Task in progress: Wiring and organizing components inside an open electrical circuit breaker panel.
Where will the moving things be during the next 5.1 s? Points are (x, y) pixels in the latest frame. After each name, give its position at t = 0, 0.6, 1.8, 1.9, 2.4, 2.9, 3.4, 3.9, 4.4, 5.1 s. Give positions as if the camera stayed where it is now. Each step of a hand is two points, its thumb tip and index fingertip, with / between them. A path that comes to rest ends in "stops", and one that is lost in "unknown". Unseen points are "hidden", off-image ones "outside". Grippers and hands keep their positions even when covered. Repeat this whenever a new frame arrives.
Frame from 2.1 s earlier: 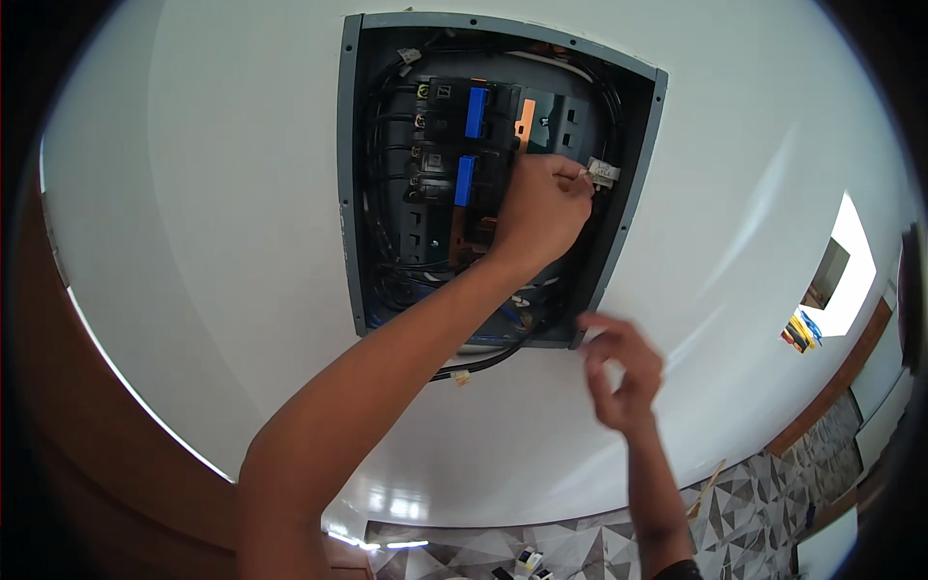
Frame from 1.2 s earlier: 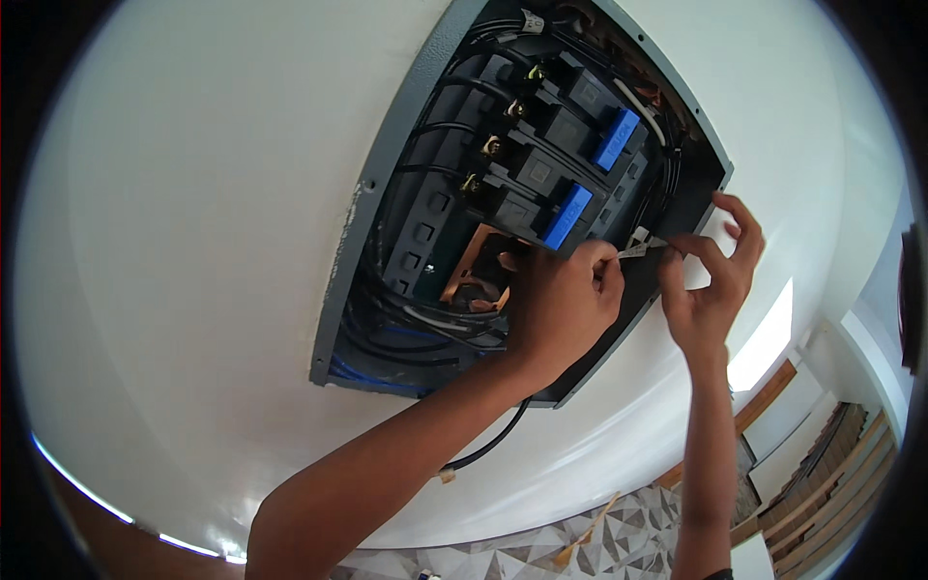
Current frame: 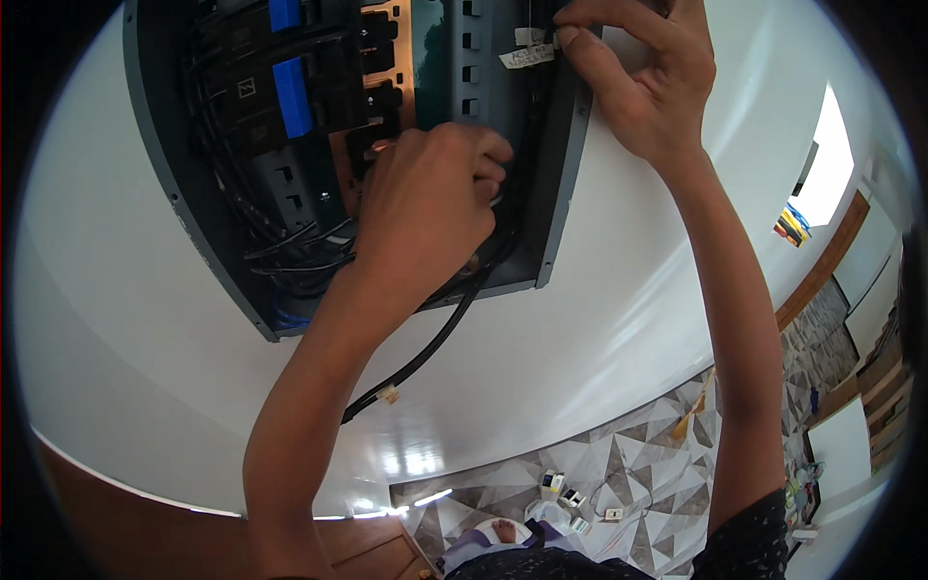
black wire with white paper label: (536, 55) (541, 56) (561, 63) (558, 67) (583, 47) (541, 53) (538, 56) (543, 56) (556, 53) (530, 51)
left hand: (480, 190)/(493, 152) (498, 216)/(496, 181) (549, 86)/(535, 61) (555, 88)/(544, 77) (559, 71)/(530, 51) (540, 106)/(504, 54) (534, 82)/(496, 34) (537, 82)/(517, 46) (544, 71)/(525, 35) (523, 65)/(505, 62)
right hand: (583, 38)/(577, 19) (588, 40)/(581, 19) (594, 53)/(597, 36) (594, 58)/(594, 40) (598, 50)/(597, 35) (588, 50)/(582, 31) (586, 50)/(580, 34) (587, 53)/(580, 34) (580, 53)/(572, 37) (565, 53)/(563, 35)

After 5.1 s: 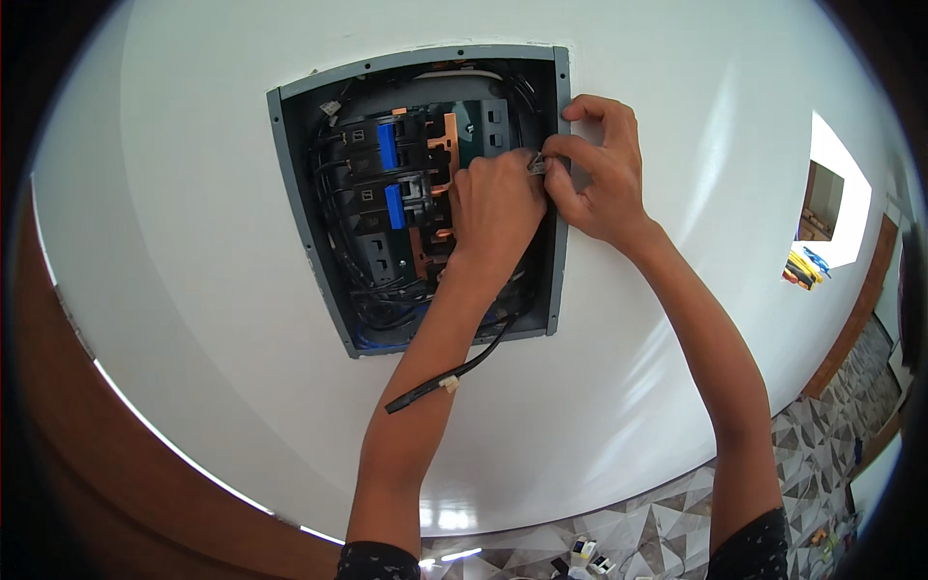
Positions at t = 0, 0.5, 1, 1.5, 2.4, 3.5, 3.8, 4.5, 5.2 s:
long black cable with beige tape tag: (448, 376) (448, 376) (448, 376) (448, 376) (485, 358) (595, 375) (590, 386) (412, 367) (511, 424)
left hand: (536, 174)/(525, 172) (537, 172)/(508, 137) (546, 194)/(498, 164) (554, 205)/(504, 163) (544, 426)/(569, 411) (632, 458)/(628, 370) (624, 441)/(608, 374) (441, 357)/(435, 347) (525, 409)/(514, 384)
right hand: (558, 166)/(554, 154) (545, 155)/(547, 141) (541, 109)/(520, 75) (538, 130)/(529, 112) (548, 139)/(515, 102) (539, 143)/(517, 103) (533, 142)/(516, 102) (519, 157)/(504, 123) (525, 152)/(514, 119)

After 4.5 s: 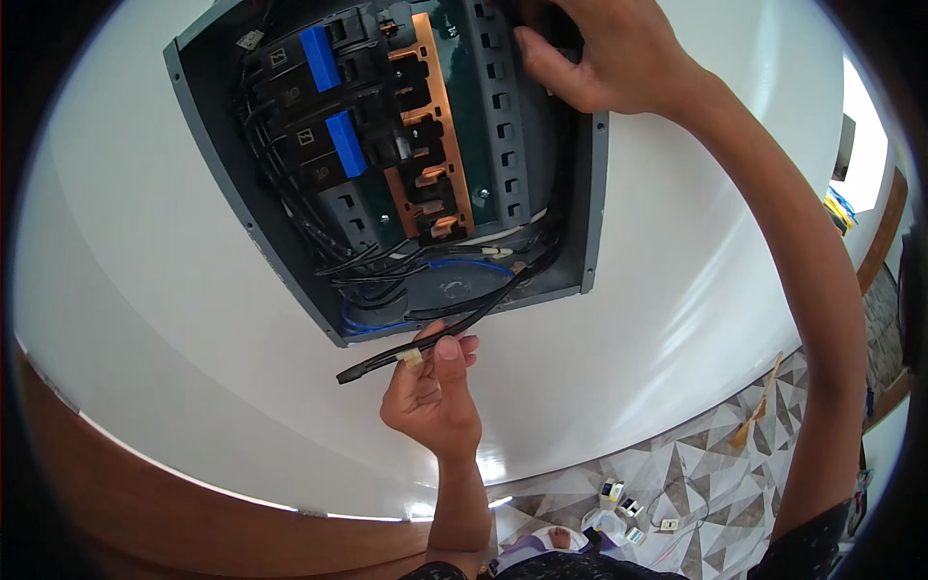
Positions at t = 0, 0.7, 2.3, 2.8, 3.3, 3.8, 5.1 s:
long black cable with beige tape tag: (413, 347) (543, 413) (431, 371) (490, 402) (450, 373) (455, 374) (439, 377)
short black cable pair: (452, 309) (452, 309) hidden (515, 306) (482, 332) hidden (551, 335)
left hand: (447, 338)/(438, 321) (558, 392)/(544, 365) (496, 323)/(490, 304) (517, 366)/(528, 333) (507, 367)/(458, 276) (518, 359)/(481, 333) (572, 363)/(546, 314)

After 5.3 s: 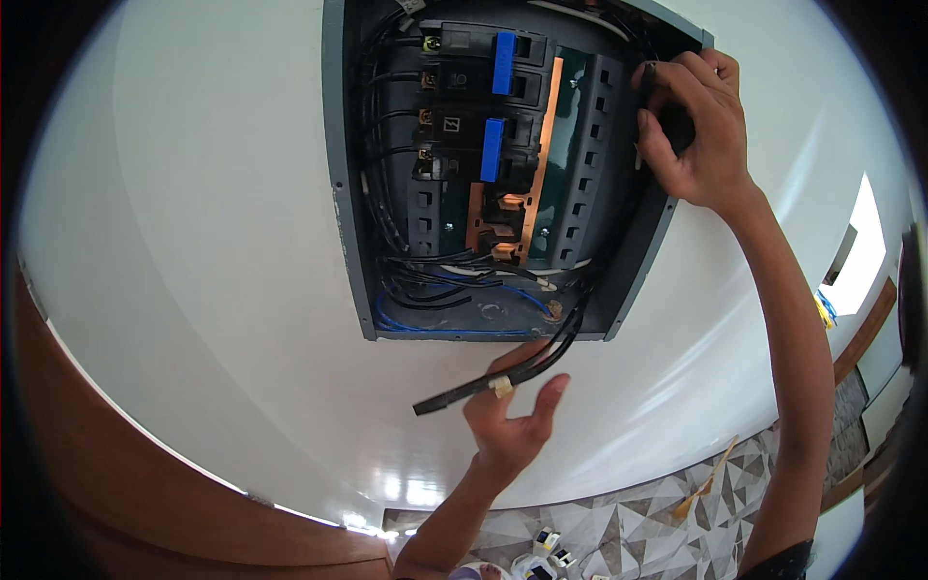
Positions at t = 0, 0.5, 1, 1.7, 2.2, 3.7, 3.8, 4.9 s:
short black cable pair: (548, 361) (518, 316) (516, 355) (548, 367) (616, 381) (614, 379) (616, 380) (621, 403)
left hand: (565, 379)/(542, 346) (518, 323)/(500, 302) (535, 360)/(517, 338) (552, 386)/(540, 354) (606, 423)/(615, 347) (608, 428)/(614, 346) (608, 429)/(613, 347) (618, 424)/(620, 360)

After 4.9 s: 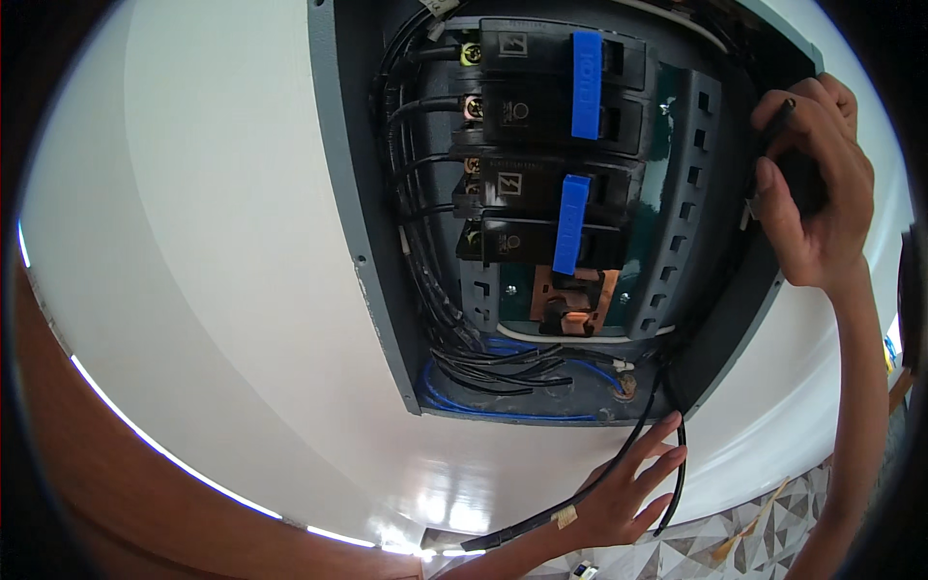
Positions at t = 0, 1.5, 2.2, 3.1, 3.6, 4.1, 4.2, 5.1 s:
short black cable pair: (680, 481) (685, 474) (680, 474) (680, 476) (671, 468) (589, 451) stops
left hand: (673, 498)/(687, 441) (666, 484)/(678, 430) (657, 477)/(677, 425) (658, 476)/(667, 424) (650, 478)/(658, 430) unknown
right hand: (764, 172)/(759, 111) (770, 172)/(764, 110) (760, 171)/(754, 109) (745, 167)/(735, 105) (746, 167)/(735, 107) (753, 158)/(742, 100) (762, 160)/(750, 99) (759, 155)/(747, 94)

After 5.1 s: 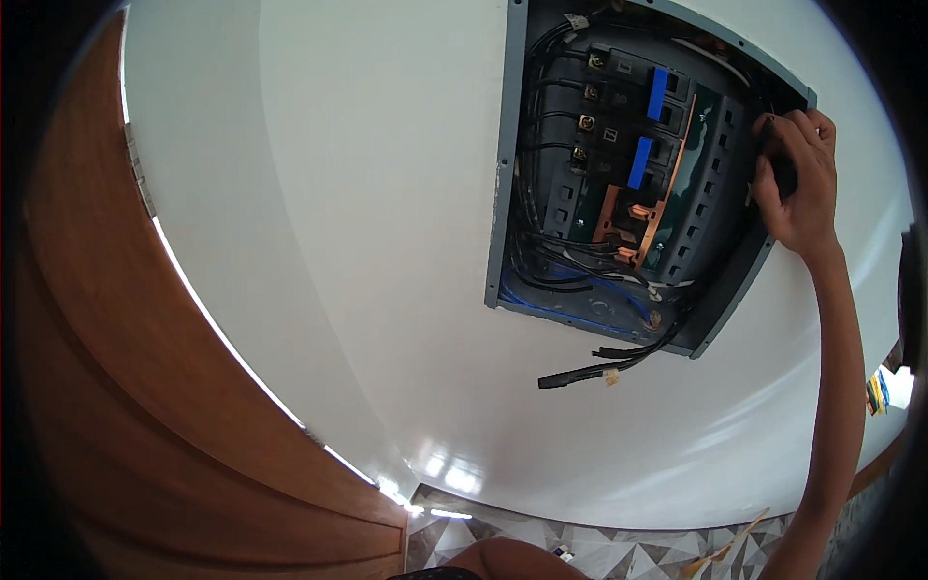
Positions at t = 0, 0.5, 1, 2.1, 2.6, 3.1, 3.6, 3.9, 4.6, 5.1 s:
black wire with white paper label: (751, 193) (757, 188) (753, 188) (768, 180) (759, 183) (753, 193) (750, 190) (751, 188) (761, 177) (759, 181)
bunch of thin black wires: (573, 244) (573, 244) (573, 244) (573, 244) (573, 244) (573, 244) (573, 244) (573, 244) (560, 206) (559, 215)
left hand: outside outside outside (456, 549)/(458, 545) (446, 547)/(455, 540) (444, 506)/(443, 501) (495, 221)/(545, 200) (511, 232)/(556, 176) (528, 206)/(560, 200) (545, 231)/(549, 216)
right hand: (770, 162)/(765, 117) (773, 159)/(766, 117) (769, 152)/(764, 110) (785, 143)/(791, 103) (778, 147)/(782, 104) (778, 152)/(775, 111) (772, 147)/(770, 109) (776, 146)/(772, 109) (777, 142)/(776, 103) (778, 144)/(778, 104)

